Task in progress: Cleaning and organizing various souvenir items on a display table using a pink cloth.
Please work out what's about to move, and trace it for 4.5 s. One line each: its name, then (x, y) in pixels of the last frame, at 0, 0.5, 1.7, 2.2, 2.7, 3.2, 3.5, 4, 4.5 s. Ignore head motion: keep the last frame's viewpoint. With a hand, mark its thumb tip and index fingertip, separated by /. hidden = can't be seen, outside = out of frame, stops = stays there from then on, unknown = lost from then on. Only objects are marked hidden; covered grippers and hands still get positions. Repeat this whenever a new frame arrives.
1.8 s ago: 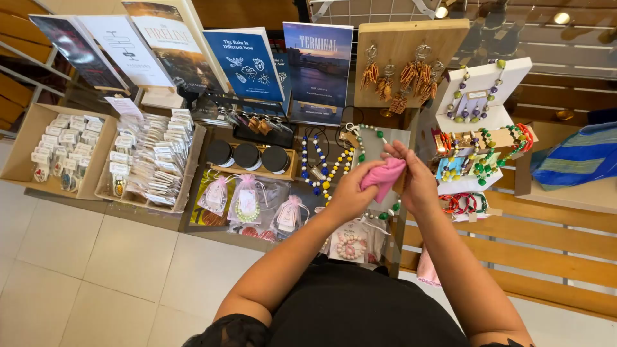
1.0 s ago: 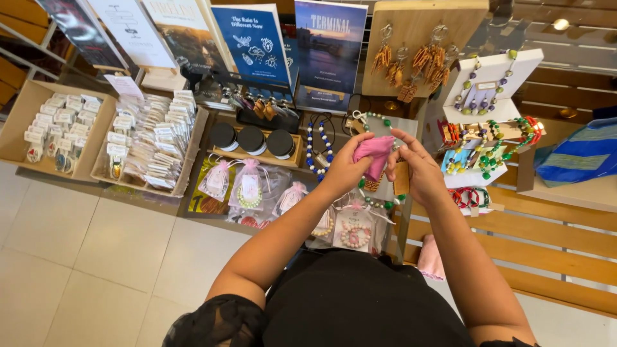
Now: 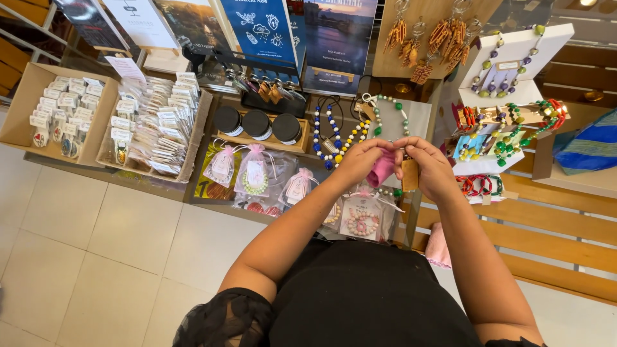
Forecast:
pink cloth: (383, 167) (385, 150) (389, 122) (401, 133) (376, 129) (349, 108) (344, 117) (343, 119) (347, 122)
brown beaded keychain: (409, 172) (402, 166) (411, 153) (414, 149) (405, 144) (371, 101) (363, 80) (367, 85) (369, 83)
left hand: (382, 151)/(394, 152) (395, 138)/(393, 136) (388, 138)/(388, 97) (391, 154)/(402, 128) (369, 140)/(377, 116) (344, 112)/(349, 90) (339, 120)/(345, 100) (339, 123)/(346, 102) (340, 126)/(348, 104)
right hand: (410, 147)/(396, 146) (412, 143)/(407, 141) (421, 136)/(421, 138) (428, 124)/(427, 124) (428, 117)/(423, 115) (380, 66)/(379, 65) (373, 43)/(373, 44) (383, 53)/(383, 52) (387, 51)/(387, 51)

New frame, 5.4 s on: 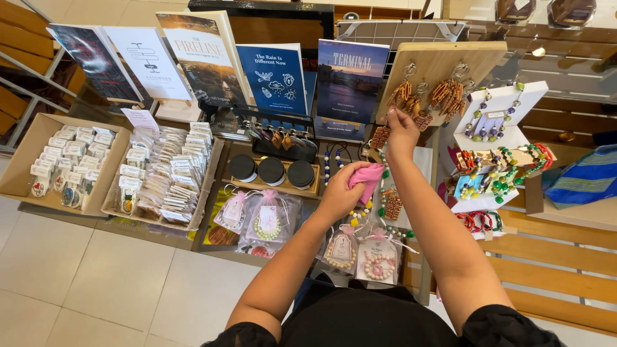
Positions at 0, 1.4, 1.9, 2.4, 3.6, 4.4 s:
pink cloth: (367, 179) (363, 181) (364, 182) (370, 184) (380, 196) (375, 202)
brown beaded keychain: (380, 136) (381, 129) (384, 129) (389, 127) (393, 120) (393, 120)
left hand: (362, 184)/(367, 165) (357, 185)/(362, 166) (359, 187)/(365, 169) (365, 188)/(371, 169) (375, 200)/(379, 181) (371, 206)/(374, 188)
right hand: (392, 111)/(391, 108) (398, 106)/(399, 105) (397, 107)/(400, 106) (400, 112)/(401, 110) (399, 202)/(403, 194) (397, 186)/(397, 184)

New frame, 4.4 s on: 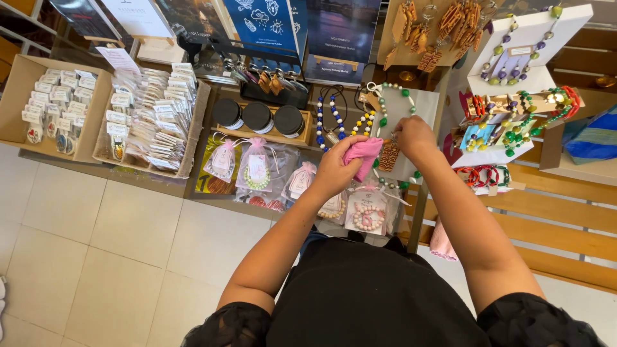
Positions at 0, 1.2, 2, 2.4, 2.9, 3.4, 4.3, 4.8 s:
pink cloth: (364, 154) (377, 141) (408, 152) (423, 162) (413, 142) (411, 151) hidden hidden
brown beaded keychain: (389, 156) (396, 149) (437, 150) (443, 139) (451, 137) (432, 130) (410, 73) (401, 56)
left hand: (360, 158)/(365, 139) (372, 149)/(372, 115) (395, 174)/(413, 152) (408, 182)/(425, 162) (408, 154)/(416, 126) (405, 157)/(424, 133) (396, 76)/(409, 25) (387, 77)/(395, 28)
right hand: (398, 134)/(398, 132) (421, 127)/(417, 127) (465, 116)/(456, 116) (470, 113)/(464, 114) (463, 114)/(458, 114) (444, 102)/(442, 102) (423, 50)/(419, 51) (408, 38)/(406, 38)

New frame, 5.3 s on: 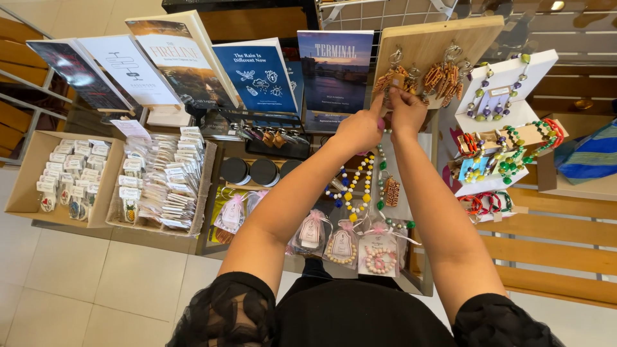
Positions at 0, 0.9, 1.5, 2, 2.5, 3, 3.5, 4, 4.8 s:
pink cloth: (381, 123) (374, 135) (393, 164) (386, 162) (379, 160) (373, 159) (373, 159) (373, 166) (380, 195)
brown beaded keychain: (391, 96) (390, 117) (406, 162) (406, 179) (398, 168) (387, 132) (381, 119) (376, 108) (376, 108)
left hand: (376, 132)/(379, 91) (373, 140)/(376, 101) (403, 148)/(408, 135) (410, 162)/(413, 157) (395, 152)/(393, 147) (382, 149)/(379, 141) (384, 150)/(380, 139) (382, 156)/(380, 147) (388, 183)/(381, 165)
right hand: (393, 88)/(392, 91) (401, 95)/(399, 93) (414, 142)/(407, 140) (411, 159)/(406, 154) (406, 155)/(401, 152) (398, 110)/(394, 108) (388, 96)/(385, 97) (398, 108)/(394, 109) (393, 187)/(400, 180)

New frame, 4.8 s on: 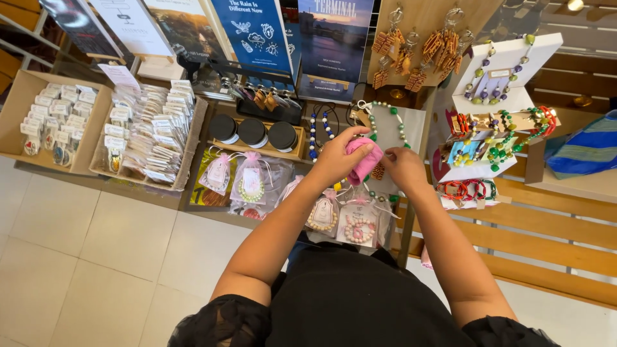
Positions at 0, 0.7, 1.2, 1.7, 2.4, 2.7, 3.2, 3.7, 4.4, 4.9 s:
pink cloth: (363, 159) (321, 158) (301, 158) (296, 166) (308, 158) (346, 165) (355, 157) (355, 147) (343, 147) (348, 168)
brown beaded keychain: (379, 171) (370, 168) (372, 169) (372, 170) (377, 171) (376, 165) (385, 168) (370, 165) (367, 171) (370, 161)
left hand: (372, 146)/(368, 130) (325, 146)/(328, 134) (303, 147)/(310, 135) (297, 156)/(307, 145) (306, 164)/(313, 138) (342, 167)/(352, 145) (351, 163)/(355, 134) (351, 164)/(356, 129) (342, 166)/(337, 123) (340, 188)/(350, 162)
right hand: (381, 157)/(388, 152) (368, 147)/(376, 137) (373, 146)/(380, 144) (375, 155)/(379, 145) (382, 147)/(388, 147) (394, 146)/(395, 149) (402, 144)/(395, 148) (392, 147)/(383, 147) (396, 148)/(390, 143) (405, 141)/(399, 138)

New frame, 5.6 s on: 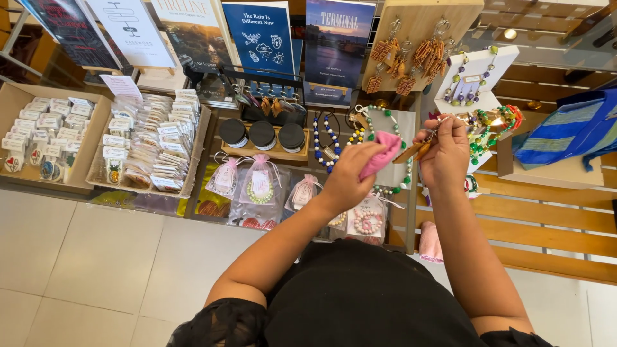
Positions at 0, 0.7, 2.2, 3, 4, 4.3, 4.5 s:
pink cloth: (382, 153) (410, 162) (351, 122) (340, 115) (372, 110) (374, 105) (375, 101)
brown beaded keychain: (415, 149) (425, 135) (361, 160) (341, 152) (372, 154) (374, 136) (380, 137)
left hand: (373, 172)/(382, 146) (402, 186)/(416, 161) (353, 145)/(362, 141) (344, 135)/(347, 127) (376, 129)/(377, 125) (379, 122)/(381, 116) (383, 113)/(384, 103)
right hand: (452, 120)/(443, 121) (438, 121)/(433, 117) (373, 141)/(367, 143) (355, 140)/(358, 134) (384, 134)/(376, 132) (386, 132)/(381, 127) (392, 120)/(384, 119)

